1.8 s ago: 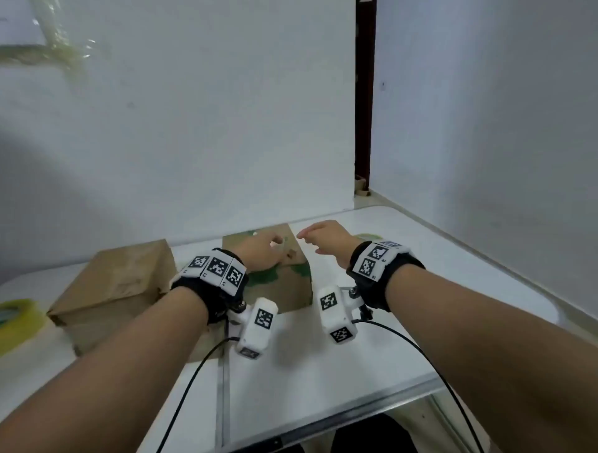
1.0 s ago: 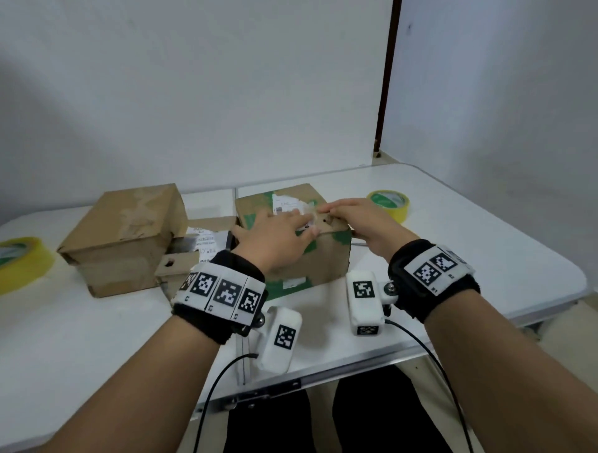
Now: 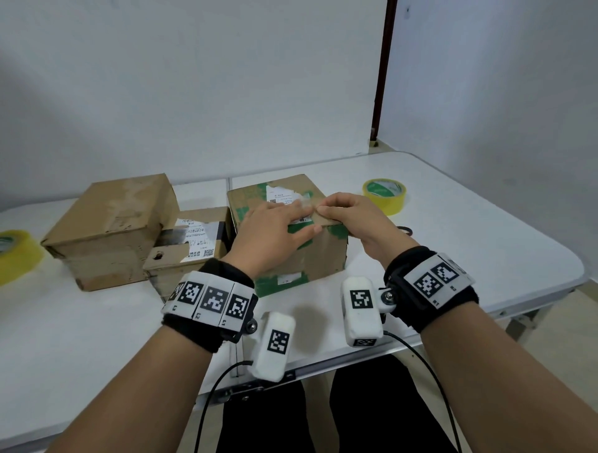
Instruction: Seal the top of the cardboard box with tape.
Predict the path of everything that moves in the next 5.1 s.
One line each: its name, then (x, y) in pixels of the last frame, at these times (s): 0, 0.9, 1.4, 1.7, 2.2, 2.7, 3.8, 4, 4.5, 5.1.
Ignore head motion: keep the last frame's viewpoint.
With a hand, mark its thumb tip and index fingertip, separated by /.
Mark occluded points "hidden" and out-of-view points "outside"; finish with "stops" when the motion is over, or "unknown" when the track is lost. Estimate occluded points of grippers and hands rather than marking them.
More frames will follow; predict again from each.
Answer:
yellow tape roll: (384, 195) (384, 195) (382, 195) (381, 161) (361, 162) (358, 179) (362, 257) (368, 258) (364, 252) (363, 260)
left hand: (320, 224)/(315, 204) (326, 216)/(329, 197) (305, 170)/(312, 176) (308, 142)/(320, 141) (318, 124)/(333, 147) (329, 159)/(328, 163) (316, 227)/(320, 199) (333, 209)/(329, 198) (341, 208)/(336, 214) (334, 207)/(326, 212)
right hand: (318, 210)/(318, 208) (397, 196)/(382, 188) (384, 195)/(378, 193) (394, 162)/(381, 158) (374, 138)/(390, 148) (366, 148)/(367, 161) (339, 207)/(348, 225) (346, 205)/(358, 228) (350, 193)/(350, 220) (342, 224)/(344, 253)

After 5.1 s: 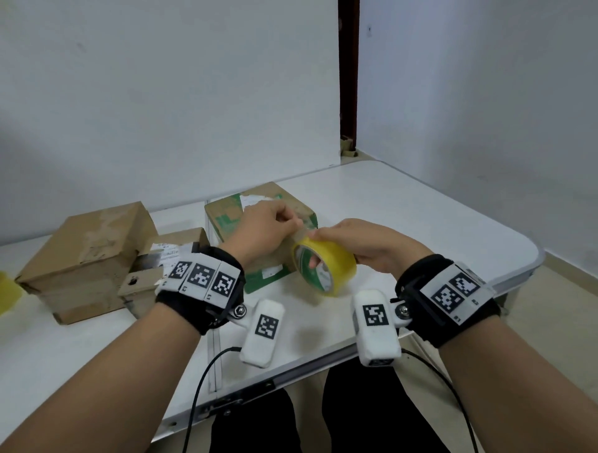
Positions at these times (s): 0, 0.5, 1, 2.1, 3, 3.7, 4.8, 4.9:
cardboard box with green print: (262, 234) (262, 234) (262, 234) (262, 234) (262, 234) (262, 234) (249, 206) (247, 204)
yellow tape roll: (324, 264) (321, 258) (316, 248) (318, 242) (321, 242) (317, 239) (271, 136) (268, 134)
left hand: (299, 218)/(293, 224) (287, 181)/(282, 185) (281, 184)/(276, 189) (264, 198)/(258, 194) (284, 239)/(286, 205) (272, 242)/(278, 208) (236, 169)/(239, 158) (264, 179)/(252, 167)
right hand: (305, 233)/(310, 260) (300, 226)/(304, 247) (305, 216)/(299, 233) (308, 210)/(305, 223) (312, 211)/(308, 225) (307, 208)/(306, 220) (256, 94)/(258, 118) (259, 95)/(257, 117)

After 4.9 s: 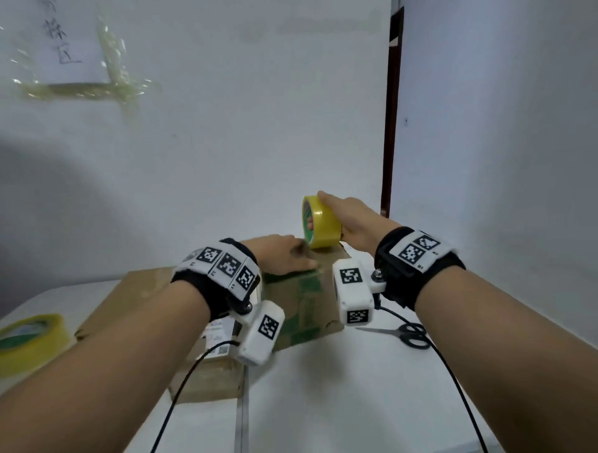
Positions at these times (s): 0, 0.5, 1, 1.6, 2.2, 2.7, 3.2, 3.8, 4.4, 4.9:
cardboard box with green print: (301, 294) (298, 289) (306, 294) (308, 293) (310, 292) (310, 290) (311, 295) (310, 290) stops
yellow tape roll: (321, 222) (314, 230) (337, 270) (346, 305) (353, 306) (355, 308) (353, 320) (339, 328) stops
black-handled scissors: (400, 333) (400, 333) (400, 333) (400, 333) (400, 333) (400, 333) (400, 333) (400, 333) (405, 316) (337, 242)
left hand: (314, 264)/(302, 249) (328, 266)/(303, 254) (314, 261)/(298, 248) (324, 265)/(300, 250) (326, 275)/(325, 240) (326, 276)/(330, 243) (333, 253)/(334, 242) (334, 264)/(336, 242) (334, 266)/(337, 241) (334, 271)/(332, 250)
right hand: (319, 192)/(315, 208) (317, 200)/(308, 220) (333, 227)/(321, 246) (340, 265)/(328, 284) (339, 271)/(330, 289) (340, 269)/(329, 289) (342, 280)/(327, 296) (383, 297)/(379, 304) (406, 318)/(417, 315) (326, 253)/(326, 235)

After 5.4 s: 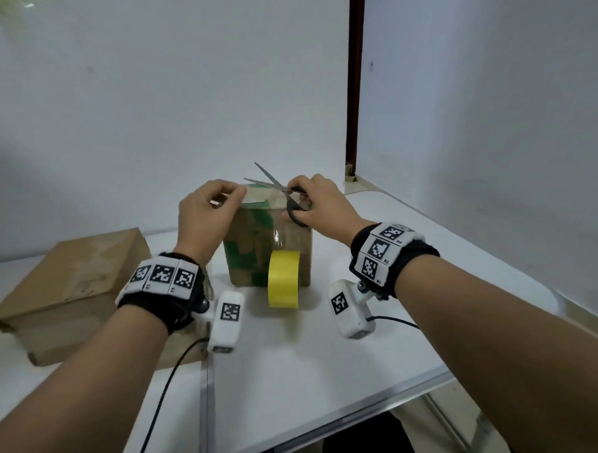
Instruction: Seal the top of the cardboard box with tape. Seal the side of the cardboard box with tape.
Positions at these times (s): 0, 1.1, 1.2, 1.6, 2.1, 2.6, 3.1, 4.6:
yellow tape roll: (284, 278) (255, 287) (262, 288) (263, 287) (262, 287) (259, 285) (259, 281) (247, 325)
black-handled scissors: (285, 191) (260, 194) (262, 194) (296, 204) (317, 235) (304, 237) (302, 231) (332, 289)
left hand: (244, 189)/(245, 194) (275, 250)/(238, 196) (278, 251)/(245, 195) (276, 253)/(249, 192) (273, 256)/(255, 193) (273, 256)/(256, 192) (272, 255)/(257, 192) (242, 211)/(266, 188)
right hand: (285, 211)/(288, 191) (279, 212)/(282, 191) (279, 211)/(283, 191) (287, 201)/(296, 207) (309, 240)/(320, 241) (296, 248)/(311, 251) (294, 244)/(309, 248) (273, 208)/(275, 196)

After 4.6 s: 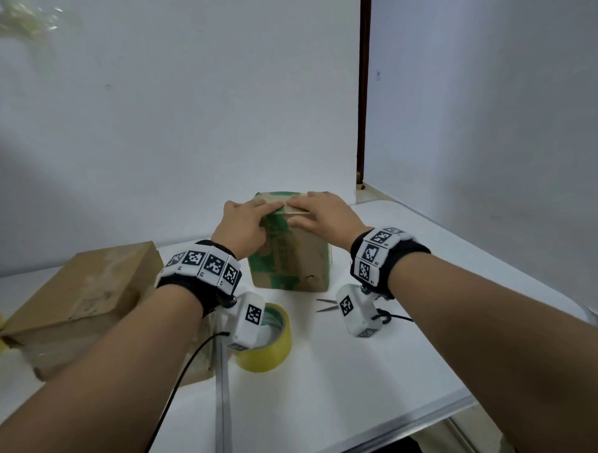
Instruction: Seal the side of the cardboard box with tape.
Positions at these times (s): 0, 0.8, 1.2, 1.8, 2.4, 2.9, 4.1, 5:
cardboard box with green print: (289, 243) (289, 243) (290, 239) (288, 268) (289, 273) stops
yellow tape roll: (263, 337) (263, 337) (263, 337) (263, 337) (263, 337) (263, 337) (297, 267) (315, 225)
left hand: (256, 224)/(280, 200) (261, 242)/(230, 213) (256, 244)/(256, 231) (315, 264)/(317, 246) (309, 269)/(316, 245) (306, 275)/(318, 244) (294, 265)/(295, 268) (312, 234)/(301, 240)
right hand: (287, 220)/(289, 208) (342, 209)/(334, 225) (332, 206)/(320, 220) (325, 237)/(315, 250) (324, 240)/(314, 251) (328, 245)/(318, 252) (310, 211)/(299, 231) (320, 211)/(311, 204)

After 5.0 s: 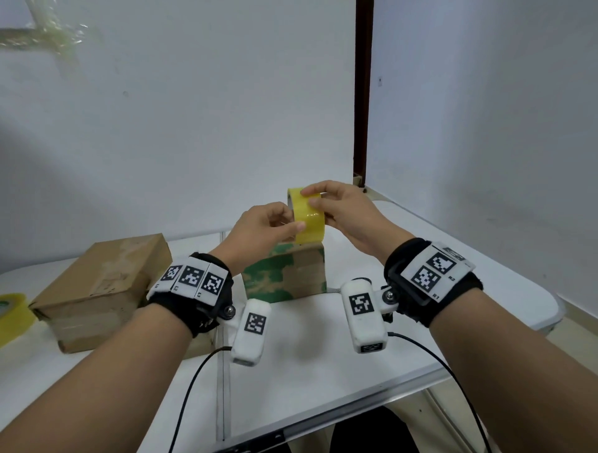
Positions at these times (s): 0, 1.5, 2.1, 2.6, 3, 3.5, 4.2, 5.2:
yellow tape roll: (306, 216) (299, 222) (308, 239) (305, 242) (305, 244) stops
left hand: (303, 223)/(294, 228) (296, 223)/(297, 230) (287, 228)/(297, 224) (277, 228)/(295, 206) (275, 229)/(296, 205) (275, 234)/(295, 209) (272, 237)/(292, 209) (276, 238)/(298, 221)
right hand: (312, 203)/(303, 197) (312, 209)/(315, 213) (312, 220)/(304, 232) (306, 224)/(300, 229) (305, 223)/(301, 230) (319, 235)/(318, 237) (318, 233)/(323, 237) (306, 239)/(307, 250)

